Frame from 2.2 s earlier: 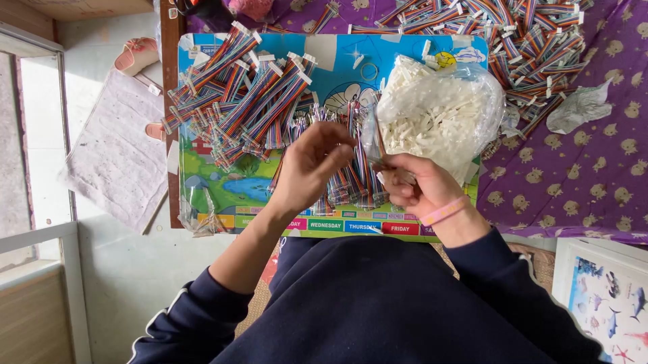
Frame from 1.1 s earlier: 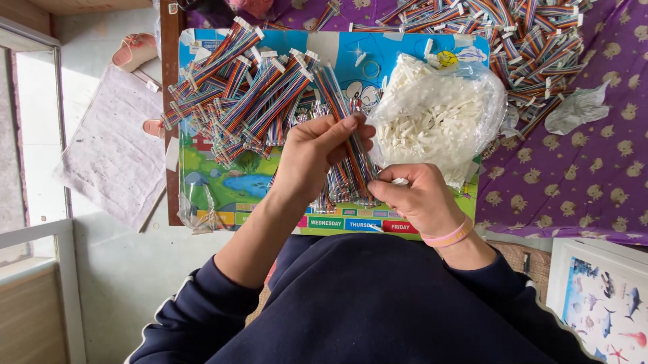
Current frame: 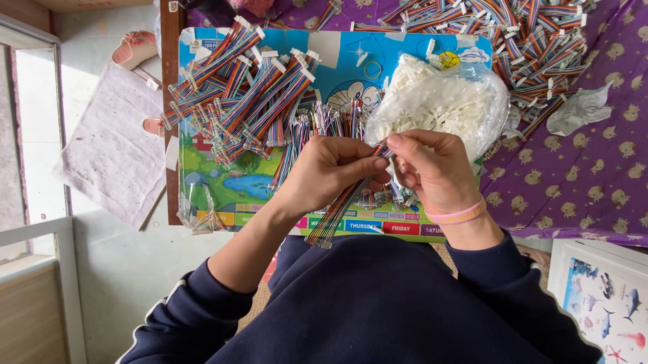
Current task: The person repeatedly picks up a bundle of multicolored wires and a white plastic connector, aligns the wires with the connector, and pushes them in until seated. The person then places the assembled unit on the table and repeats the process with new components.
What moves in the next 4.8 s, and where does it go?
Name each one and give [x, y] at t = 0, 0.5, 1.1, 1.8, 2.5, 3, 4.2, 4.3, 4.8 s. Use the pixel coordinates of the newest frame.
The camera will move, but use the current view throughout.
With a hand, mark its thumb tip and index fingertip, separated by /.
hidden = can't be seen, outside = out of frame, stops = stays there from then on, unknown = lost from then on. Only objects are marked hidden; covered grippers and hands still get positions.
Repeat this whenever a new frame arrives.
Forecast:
multicolored wire bundle: [347, 197] [346, 200] [343, 201] [335, 195] [319, 195] [317, 193] [315, 194] [316, 194] [317, 204]
white plastic connector: hidden hidden hidden [388, 173] [383, 182] [382, 183] [379, 187] [378, 187] [375, 182]
handful of white plastic connectors: [399, 174] hidden hidden hidden hidden hidden hidden hidden [409, 183]
left hand: [388, 164]/[385, 175] [384, 165]/[383, 176] [388, 169]/[385, 176] [378, 178]/[380, 183] [367, 192]/[368, 197] [367, 193]/[366, 198] [363, 195]/[366, 199] [365, 197]/[368, 201] [369, 189]/[364, 203]
right hand: [392, 137]/[386, 150] [387, 140]/[385, 159] [385, 140]/[381, 156] [389, 173]/[376, 160] [392, 185]/[380, 173] [392, 186]/[380, 175] [385, 189]/[377, 179] [384, 189]/[376, 179] [381, 183]/[377, 177]

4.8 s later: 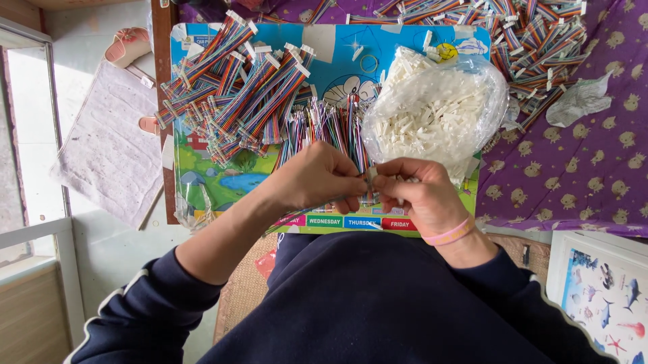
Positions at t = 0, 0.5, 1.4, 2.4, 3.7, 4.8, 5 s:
multicolored wire bundle: [312, 203] [316, 197] [317, 187] hidden hidden hidden hidden
multicolored wire bundle: hidden hidden hidden hidden [384, 140] [360, 111] [355, 118]
left hand: [364, 188]/[360, 202] [358, 197]/[355, 212] [361, 181]/[352, 202] [341, 161]/[339, 163] [384, 170]/[388, 171] [378, 156]/[380, 174] [375, 145]/[380, 160]
right hand: [377, 181]/[373, 174] [366, 192]/[364, 187] [371, 182]/[369, 175] [359, 192]/[369, 196] [379, 175]/[383, 182] [372, 177]/[386, 194] [369, 182]/[387, 202]

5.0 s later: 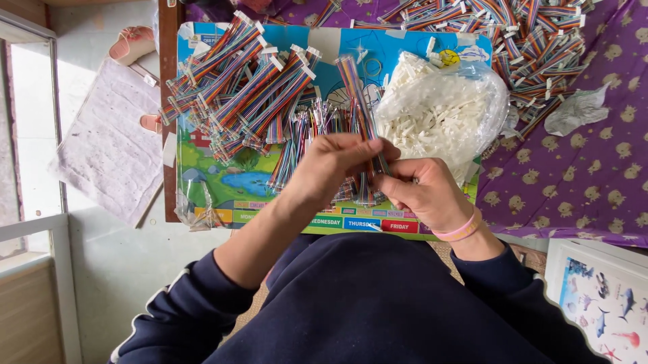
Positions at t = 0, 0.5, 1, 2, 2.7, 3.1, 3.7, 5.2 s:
multicolored wire bundle: [362, 116] [360, 181] [357, 195] [343, 195] [327, 194] [323, 193] [320, 188] [328, 183]
left hand: [382, 143]/[386, 158] [397, 150]/[392, 161] [396, 165]/[394, 176] [379, 180]/[384, 187] [372, 191]/[374, 195] [373, 191]/[374, 195] [372, 194]/[372, 196] [376, 178]/[371, 197]
right hand: [374, 180]/[391, 201] [401, 135]/[393, 155] [395, 141]/[392, 155] [390, 168]/[384, 157] [396, 178]/[383, 165] [393, 185]/[383, 169] [393, 185]/[382, 170] [384, 181]/[382, 172]

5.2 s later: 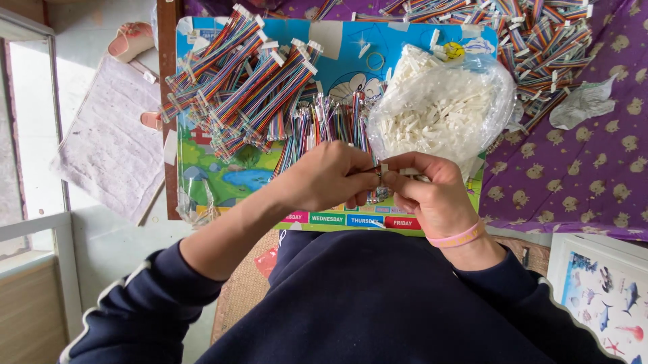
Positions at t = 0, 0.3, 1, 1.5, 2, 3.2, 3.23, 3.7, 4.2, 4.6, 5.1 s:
multicolored wire bundle: [329, 182] [327, 174] [322, 171] hidden hidden hidden hidden hidden hidden hidden hidden
multicolored wire bundle: hidden hidden hidden hidden [345, 101] [368, 18] [372, 38] [388, 107] [364, 96] [368, 97] [345, 121]
handful of white plastic connectors: [411, 176] hidden hidden hidden [416, 204] [428, 153] [429, 154] hidden hidden hidden hidden
left hand: [378, 176]/[373, 196] [372, 167]/[364, 185] [365, 164]/[359, 174] [361, 173]/[352, 184] [373, 176]/[373, 185] [377, 50]/[372, 45] [382, 62]/[379, 57] [359, 104]/[364, 71] [377, 142]/[379, 157] [387, 151]/[389, 167] [329, 63]/[344, 71]
right hand: [386, 179]/[384, 170] [385, 170]/[383, 162] [378, 171]/[376, 169] [374, 193]/[375, 209] [397, 178]/[372, 191] [426, 107]/[392, 126] [430, 105]/[392, 130] [401, 158]/[384, 163] [382, 166]/[389, 182] [382, 167]/[380, 178] [375, 181]/[386, 202]

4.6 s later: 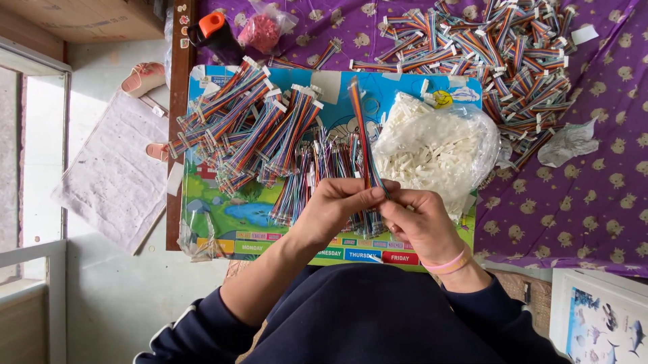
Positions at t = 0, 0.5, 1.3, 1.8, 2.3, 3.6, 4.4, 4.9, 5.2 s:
multicolored wire bundle: [366, 142] [345, 163] [346, 227] [328, 223] [326, 239] [315, 228] [308, 230] stops
white plastic connector: hidden hidden hidden hidden [374, 203] [375, 214] [368, 211] [364, 209] [362, 212]
left hand: [384, 192]/[385, 207] [331, 114]/[344, 121] [385, 201]/[381, 212] [355, 190]/[357, 201] [369, 227]/[370, 236] [364, 227]/[362, 232] [362, 226]/[358, 231] [358, 219]/[356, 233] [357, 221]/[355, 237]
right hand: [380, 204]/[377, 216] [373, 218]/[383, 238] [384, 171]/[386, 201] [399, 189]/[373, 168] [380, 208]/[370, 193] [385, 213]/[374, 207] [376, 212]/[370, 207] [369, 210]/[367, 206] [368, 217]/[367, 211]

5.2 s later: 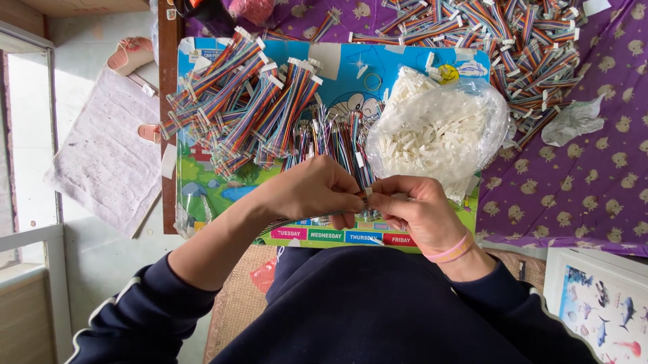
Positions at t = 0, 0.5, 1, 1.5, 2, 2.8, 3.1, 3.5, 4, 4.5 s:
multicolored wire bundle: [309, 212] [316, 197] [264, 114] stops
multicolored wire bundle: hidden hidden hidden hidden [359, 146] [346, 161] [350, 206] [344, 217] [343, 216] [332, 217]
white plastic connector: [368, 195] [366, 188] [270, 71] [275, 72] stops
left hand: [360, 204]/[357, 220] [360, 193]/[356, 211] [319, 135]/[314, 129] [347, 186]/[340, 194] [368, 176]/[385, 183] [334, 105]/[347, 111] [386, 174]/[380, 185] [387, 183]/[384, 198] [383, 185]/[384, 195] [370, 194]/[369, 200]
right hand: [371, 199]/[369, 193] [369, 189]/[368, 182] [376, 171]/[381, 190] [359, 197]/[366, 203] [377, 196]/[371, 194] [366, 219]/[378, 240] [396, 163]/[391, 191] [386, 162]/[379, 180] [387, 161]/[383, 182] [399, 187]/[390, 174]

